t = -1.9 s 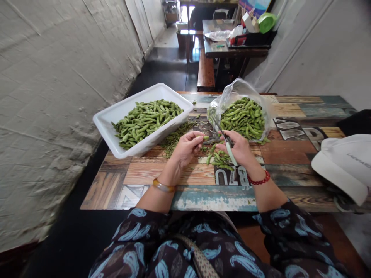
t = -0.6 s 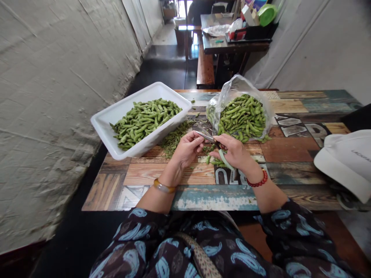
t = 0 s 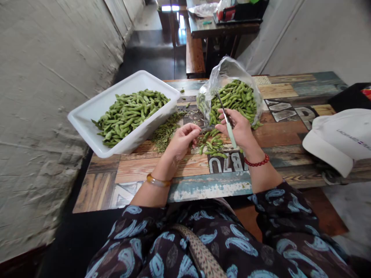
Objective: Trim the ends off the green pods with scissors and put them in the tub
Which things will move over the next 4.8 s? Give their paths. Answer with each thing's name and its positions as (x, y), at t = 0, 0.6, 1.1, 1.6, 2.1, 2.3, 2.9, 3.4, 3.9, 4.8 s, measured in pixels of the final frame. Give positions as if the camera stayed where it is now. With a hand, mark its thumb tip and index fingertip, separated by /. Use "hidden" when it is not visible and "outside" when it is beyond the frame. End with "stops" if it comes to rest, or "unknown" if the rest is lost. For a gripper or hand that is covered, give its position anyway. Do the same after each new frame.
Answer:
scissors with pale green handles: (227, 124) (220, 130) (210, 136) (210, 136) (216, 130) (212, 131) (208, 134) (210, 134) (215, 131) (210, 134)
green soybean pod: hidden (205, 136) (195, 133) (196, 133) (193, 129) (190, 126) (194, 131) (194, 131) hidden hidden
green soybean pod: hidden hidden hidden hidden hidden hidden hidden hidden (203, 140) (193, 131)
left hand: (201, 131)/(200, 133) (207, 135)/(205, 137) (202, 131)/(202, 130) (202, 134)/(203, 132) (194, 126)/(191, 127) (193, 126)/(188, 127) (200, 130)/(199, 128) (201, 130)/(200, 131) (201, 140)/(200, 145) (195, 129)/(193, 135)
right hand: (215, 126)/(217, 112) (208, 133)/(209, 118) (203, 147)/(200, 129) (205, 145)/(201, 132) (206, 136)/(208, 123) (204, 140)/(205, 124) (203, 144)/(200, 129) (203, 144)/(201, 130) (205, 136)/(207, 123) (202, 146)/(202, 128)

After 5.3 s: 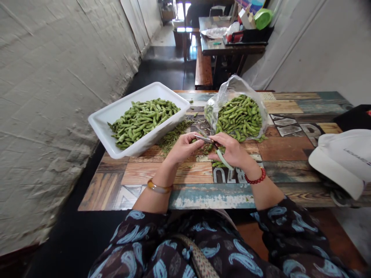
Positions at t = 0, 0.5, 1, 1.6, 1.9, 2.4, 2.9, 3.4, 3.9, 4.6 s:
scissors with pale green handles: (214, 144) (214, 145) (219, 140) (213, 144) (212, 144) (214, 148) (222, 142) (222, 138) (228, 135) (226, 137)
green soybean pod: (201, 141) (199, 139) (197, 134) (201, 140) (200, 139) (199, 143) hidden hidden hidden hidden
left hand: (207, 142)/(205, 143) (206, 142)/(206, 142) (198, 134)/(194, 134) (207, 139)/(206, 138) (207, 139)/(205, 139) (206, 140)/(204, 143) (215, 155)/(214, 158) (213, 155)/(212, 155) (211, 148)/(211, 151) (205, 136)/(200, 140)
right hand: (208, 158)/(206, 140) (209, 155)/(207, 142) (211, 147)/(213, 134) (207, 152)/(207, 138) (207, 153)/(206, 140) (208, 153)/(207, 142) (215, 145)/(216, 134) (215, 143)/(217, 132) (217, 138)/(219, 128) (216, 139)/(217, 129)

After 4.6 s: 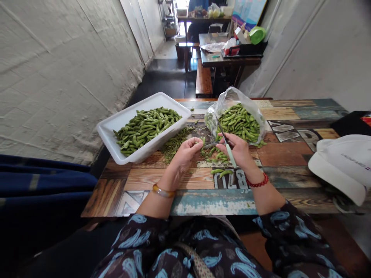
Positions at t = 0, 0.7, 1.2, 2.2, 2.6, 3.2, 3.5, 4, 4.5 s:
scissors with pale green handles: (226, 143) (229, 140) (226, 142) (214, 150) stops
green soybean pod: (202, 141) (197, 149) (209, 146) (200, 146) (199, 146) (197, 142) stops
left hand: (206, 142)/(201, 146) (203, 139)/(200, 146) (213, 148)/(213, 146) (209, 147)/(208, 148) (208, 147)/(204, 151) (199, 142)/(196, 142) (203, 142)/(202, 141) (206, 144)/(203, 142) (206, 144)/(203, 143)
right hand: (216, 145)/(217, 135) (221, 140)/(221, 135) (218, 143)/(218, 137) (207, 163)/(207, 146) (207, 162)/(207, 148) (207, 159)/(209, 143) stops

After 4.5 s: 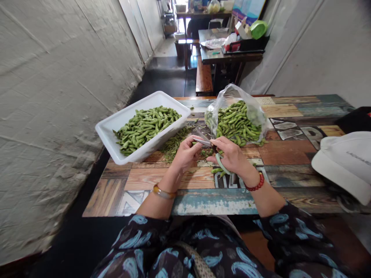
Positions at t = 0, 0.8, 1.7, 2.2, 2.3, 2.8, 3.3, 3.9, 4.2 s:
scissors with pale green handles: (214, 148) (229, 142) (229, 140) (227, 139) (225, 142) (217, 148) stops
green soybean pod: hidden (218, 170) (219, 169) (212, 148) (205, 143) (199, 145) (200, 145) (199, 140) (199, 141)
left hand: (206, 143)/(202, 143) (204, 139)/(200, 146) (221, 175)/(221, 174) (215, 152)/(210, 153) (210, 145)/(203, 147) (208, 145)/(206, 146) (209, 146)/(207, 146) (202, 141)/(197, 139) (205, 142)/(203, 139)
right hand: (208, 158)/(207, 143) (218, 142)/(220, 132) (219, 141)/(220, 133) (217, 144)/(219, 133) (215, 147)/(216, 135) (210, 162)/(209, 144) (210, 159)/(210, 147) (209, 157)/(211, 141) (209, 159)/(210, 142)

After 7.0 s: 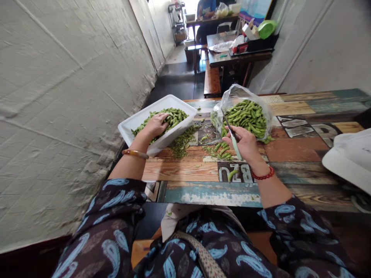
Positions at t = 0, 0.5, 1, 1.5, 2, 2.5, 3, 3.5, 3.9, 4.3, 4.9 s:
scissors with pale green handles: (232, 136) (235, 134) (235, 134) (229, 136) (222, 141) (218, 144) (218, 145) (219, 144) (218, 145) (222, 141) (217, 143)
green soybean pod: hidden hidden (217, 141) (208, 138) (205, 138) (205, 141) (207, 140) (207, 140) (206, 140) (204, 138) (202, 138)
left hand: (167, 124)/(170, 116) (209, 135)/(209, 138) (217, 146)/(213, 145) (210, 138)/(209, 138) (208, 140)/(208, 140) (211, 142)/(208, 143) (211, 143)/(208, 144) (211, 142)/(207, 144) (211, 143)/(207, 145) (205, 137)/(202, 138) (204, 137)/(201, 139)
right hand: (222, 138)/(224, 128) (225, 135)/(226, 126) (225, 134)/(226, 126) (220, 141)/(222, 131) (216, 150)/(216, 138) (212, 157)/(211, 141) (211, 157)/(212, 142) (212, 157)/(213, 141) (211, 156)/(212, 143) (213, 150)/(215, 136) (211, 154)/(211, 138)

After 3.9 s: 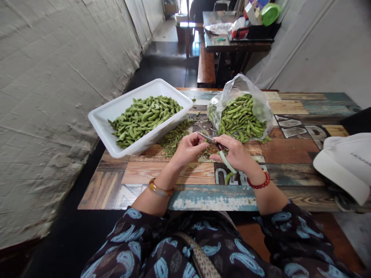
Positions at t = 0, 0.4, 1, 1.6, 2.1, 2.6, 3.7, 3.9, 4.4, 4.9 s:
scissors with pale green handles: (218, 146) (222, 141) (217, 144) (219, 143) (244, 130) (242, 130) (217, 144) stops
green soybean pod: hidden hidden hidden hidden hidden (220, 139) (199, 140) (199, 140) (198, 138) (198, 133)
left hand: (211, 144)/(205, 145) (205, 138)/(200, 137) (203, 138)/(199, 138) (203, 136)/(198, 137) (217, 141)/(214, 145) (219, 143)/(219, 143) (210, 139)/(208, 139) (210, 139)/(208, 140) (208, 137)/(202, 138) (198, 132)/(195, 131)
right hand: (210, 158)/(210, 143) (212, 151)/(214, 135) (209, 156)/(210, 138) (211, 152)/(212, 138) (233, 130)/(235, 120) (232, 130)/(233, 121) (209, 157)/(209, 140) (209, 158)/(209, 141) (212, 152)/(213, 139) (209, 155)/(210, 136)

